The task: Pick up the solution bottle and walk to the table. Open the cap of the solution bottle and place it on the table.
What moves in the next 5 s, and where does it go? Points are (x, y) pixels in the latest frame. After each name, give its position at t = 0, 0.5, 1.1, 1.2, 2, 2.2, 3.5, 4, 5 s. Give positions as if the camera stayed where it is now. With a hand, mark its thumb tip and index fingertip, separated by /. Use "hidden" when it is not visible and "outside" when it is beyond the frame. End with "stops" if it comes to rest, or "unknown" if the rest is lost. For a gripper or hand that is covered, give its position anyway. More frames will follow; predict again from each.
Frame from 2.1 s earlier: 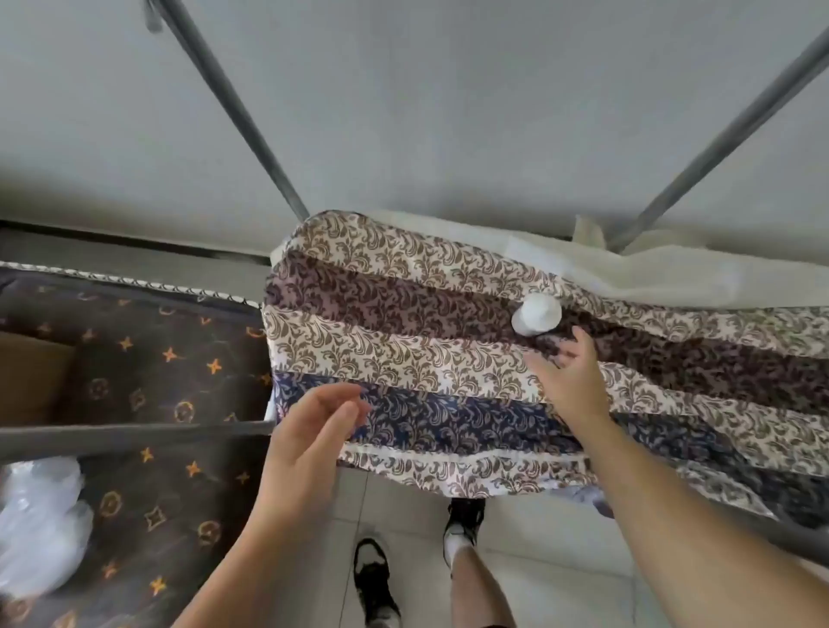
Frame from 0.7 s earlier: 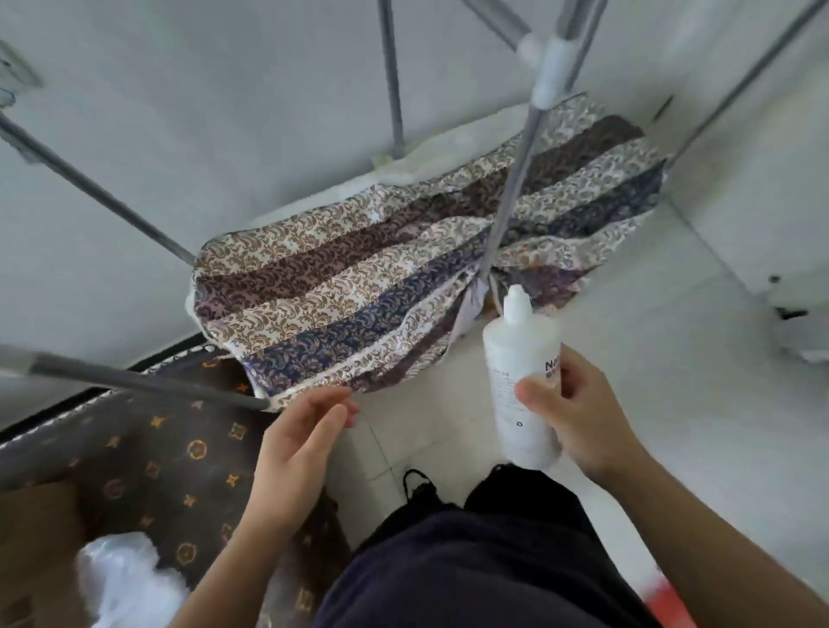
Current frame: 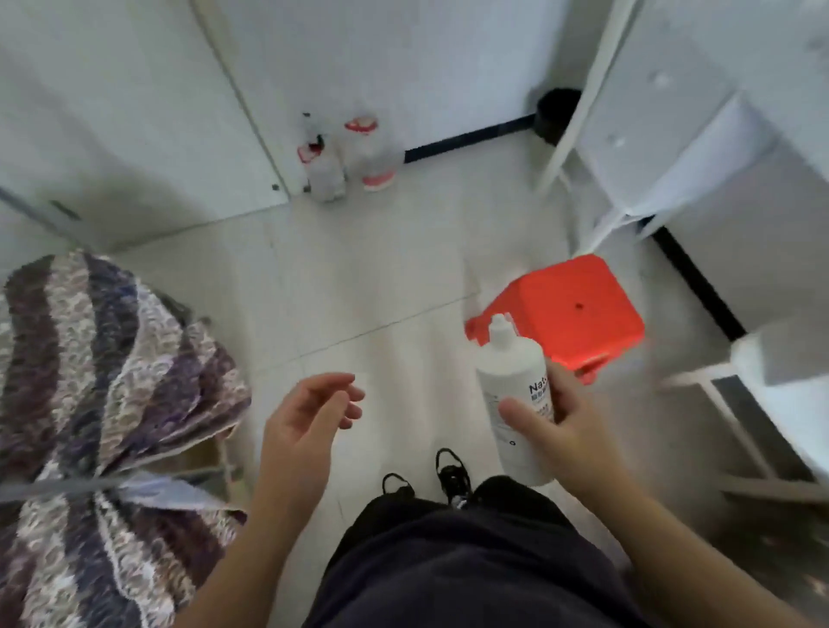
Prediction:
white solution bottle: (517, 405) (803, 465) outside outside outside outside outside outside outside
small white bottle cap: (500, 322) outside outside outside outside outside hidden hidden outside
left hand: (339, 396)/(355, 384) (584, 329)/(608, 332) outside outside outside outside outside outside outside
right hand: (501, 405)/(507, 361) (774, 457)/(795, 429) outside outside outside outside outside outside outside

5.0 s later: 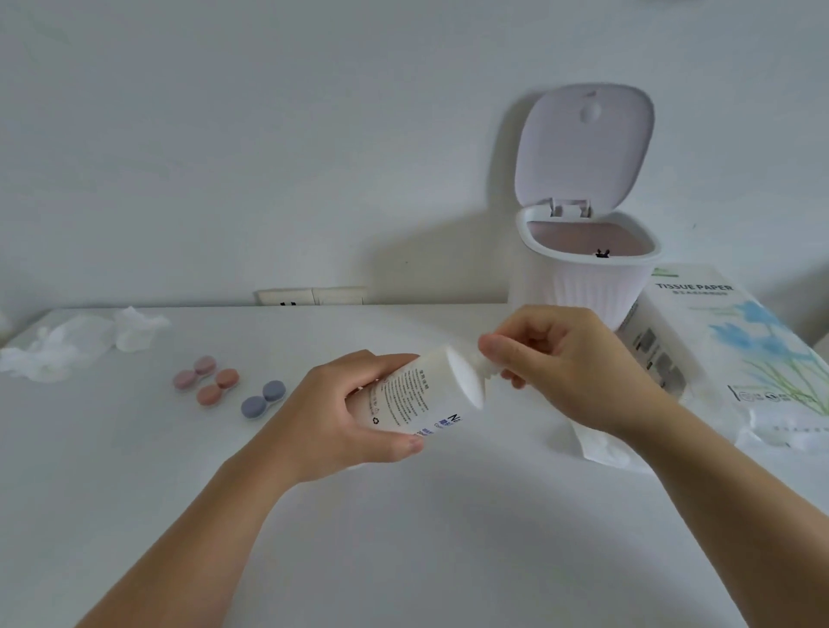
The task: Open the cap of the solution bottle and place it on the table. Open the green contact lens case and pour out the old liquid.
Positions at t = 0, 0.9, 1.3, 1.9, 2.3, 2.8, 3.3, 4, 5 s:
white solution bottle: (414, 396) (389, 384) (368, 360) (334, 337) (325, 312) (341, 307) stops
small white bottle cap: (494, 361) (490, 328) (509, 338) (485, 366) (480, 361) stops
white contact lens case base: (322, 415) (322, 415) (322, 415) (322, 415) (322, 415) (322, 415) (322, 415) (378, 412) (438, 438)
green lens case lid: (332, 404) (332, 404) (332, 404) (332, 404) (332, 404) (332, 404) (332, 404) (389, 402) (450, 431)
green lens case lid: (310, 419) (310, 419) (310, 419) (310, 419) (310, 419) (310, 419) (310, 419) (366, 411) (425, 432)
left hand: (418, 444)/(427, 363) (394, 433)/(397, 355) (377, 392)/(371, 338) (355, 367)/(339, 326) (350, 334)/(326, 300) (366, 322)/(333, 293) (343, 374)/(308, 316) (376, 419)/(373, 408) (436, 447)/(429, 426)
right hand: (482, 343)/(488, 353) (484, 339)/(473, 314) (500, 345)/(509, 323) (486, 363)/(481, 369) (479, 359)/(472, 356) (479, 367)/(474, 342) (481, 357)/(484, 330) (463, 385)/(457, 372) (442, 442)/(454, 431)

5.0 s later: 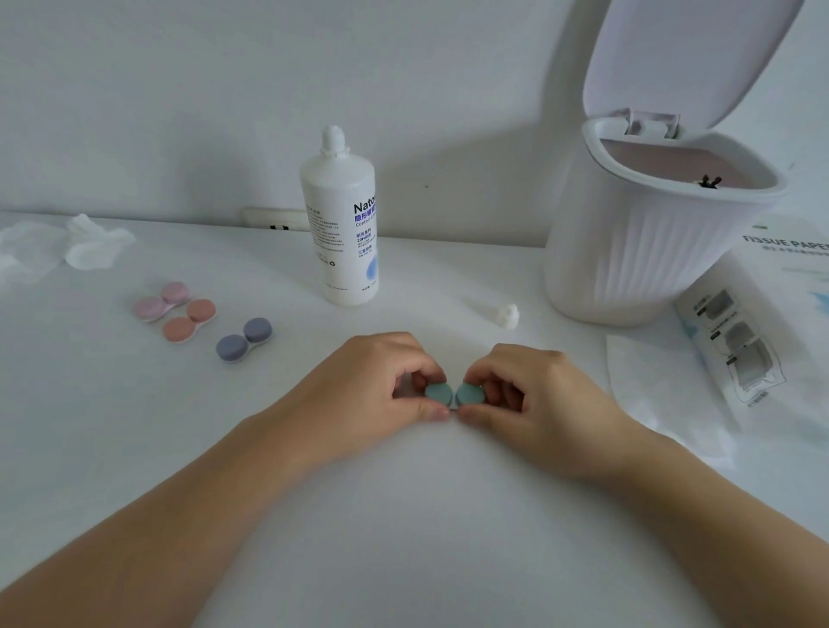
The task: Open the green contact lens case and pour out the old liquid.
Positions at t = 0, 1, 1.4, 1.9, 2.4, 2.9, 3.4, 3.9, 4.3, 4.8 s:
green lens case lid: (470, 395) (475, 402) (476, 404) (477, 403) (509, 362) (519, 354) stops
green lens case lid: (439, 394) (443, 402) (445, 403) (445, 402) (445, 400) (444, 401) (446, 401) (445, 401) (447, 400) (449, 407)
left hand: (451, 413)/(444, 387) (451, 424)/(444, 395) (451, 424)/(449, 395) (451, 422)/(450, 395) (451, 422)/(450, 396) (452, 421)/(452, 399) (454, 421)/(450, 394) (454, 419)/(458, 394) (462, 414)/(449, 399) (444, 424)/(469, 370)
right hand: (460, 407)/(474, 395) (461, 409)/(475, 395) (464, 416)/(467, 402) (471, 429)/(457, 385) (501, 376)/(483, 352) (515, 365)/(511, 333) (483, 425)/(479, 393) (473, 414)/(479, 400) stops

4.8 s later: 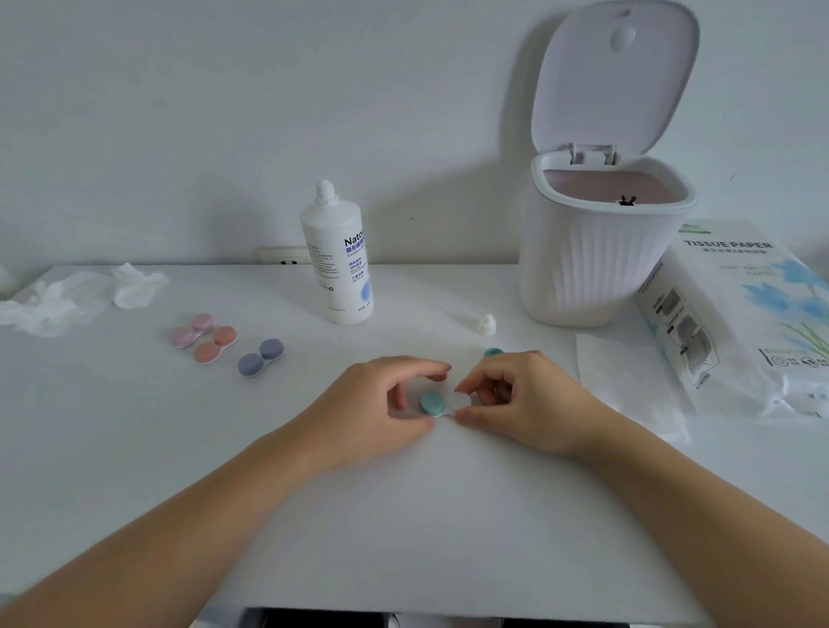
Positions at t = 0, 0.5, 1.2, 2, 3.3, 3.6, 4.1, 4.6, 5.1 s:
white contact lens case base: (446, 405) (446, 408) (446, 408) (445, 405) (443, 407) (446, 410) (445, 410) (441, 403) (440, 346)
green lens case lid: (433, 403) (431, 406) (432, 405) (430, 403) (402, 352) stops
white tissue sheet: (630, 382) (630, 382) (630, 382) (630, 382) (630, 382) (630, 382) (630, 382) (630, 382) (592, 377)
left hand: (430, 419)/(449, 371) (435, 424)/(442, 400) (444, 427)/(448, 383) (454, 417)/(441, 398) (420, 403)/(421, 375) (435, 429)/(433, 398) (440, 428)/(435, 409) (428, 415)/(427, 399) (430, 359)/(425, 348)
right hand: (456, 412)/(462, 398) (455, 413)/(463, 400) (456, 413)/(468, 404) (454, 415)/(465, 404) (456, 412)/(459, 398) (459, 415)/(458, 399) (463, 414)/(457, 386) (611, 375)/(613, 370) (597, 368)/(598, 384)

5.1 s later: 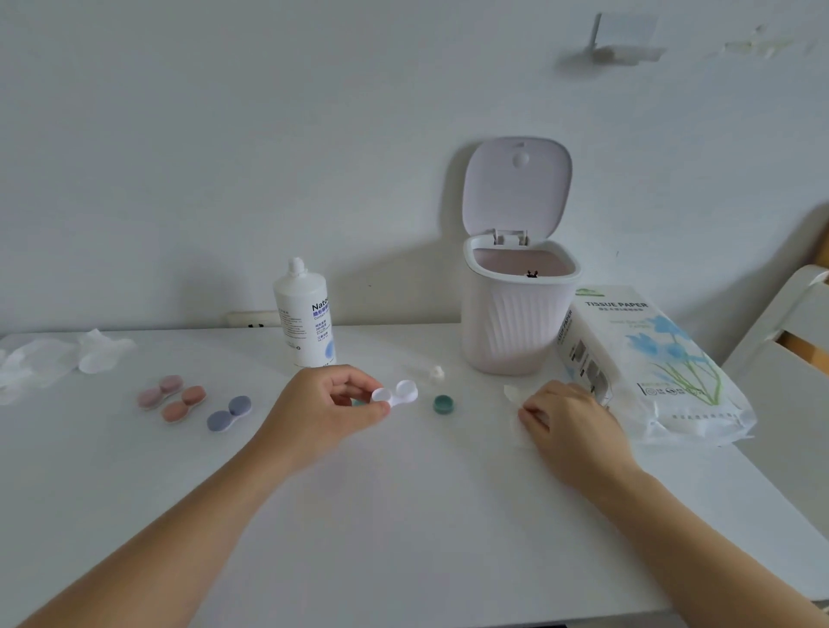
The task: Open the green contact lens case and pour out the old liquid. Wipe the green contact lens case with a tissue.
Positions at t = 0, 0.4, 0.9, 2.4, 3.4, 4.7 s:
white contact lens case base: (395, 394) (425, 300) (481, 243) (523, 234) (445, 286) (415, 369)
white tissue sheet: (521, 414) (521, 408) (527, 405) (540, 406) (544, 382) (422, 365)
left hand: (386, 405)/(382, 396) (421, 306)/(415, 298) (475, 246)/(474, 238) (480, 219)/(506, 229) (437, 295)/(439, 285) (411, 382)/(413, 357)
right hand: (527, 408)/(530, 422) (520, 412)/(525, 422) (519, 412)/(522, 422) (520, 402)/(520, 414) (530, 390)/(529, 395) (437, 363)/(428, 371)

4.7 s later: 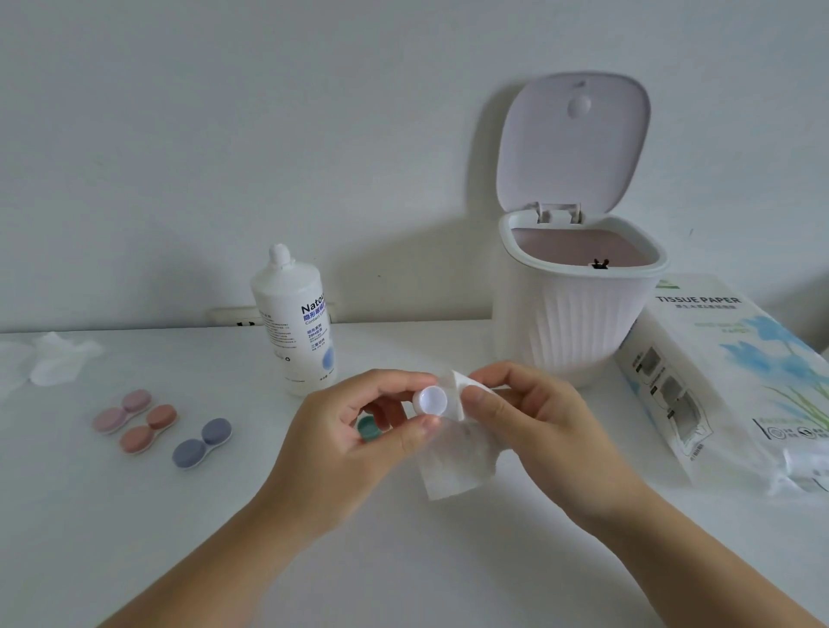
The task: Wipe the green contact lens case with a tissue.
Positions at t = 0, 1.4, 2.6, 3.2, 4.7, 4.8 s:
white contact lens case base: (438, 400) (438, 423) (425, 436) hidden (438, 428) (438, 428)
white tissue sheet: (459, 443) (462, 474) (457, 448) (451, 442) (467, 457) (466, 456)
left hand: (432, 420)/(435, 384) (450, 445)/(428, 423) (433, 430)/(420, 406) (434, 418)/(436, 406) (454, 443)/(423, 426) (453, 444)/(426, 428)
right hand: (468, 389)/(456, 399) (459, 398)/(449, 433) (449, 400)/(429, 422) (458, 403)/(440, 425) (457, 404)/(451, 434) (457, 404)/(450, 434)

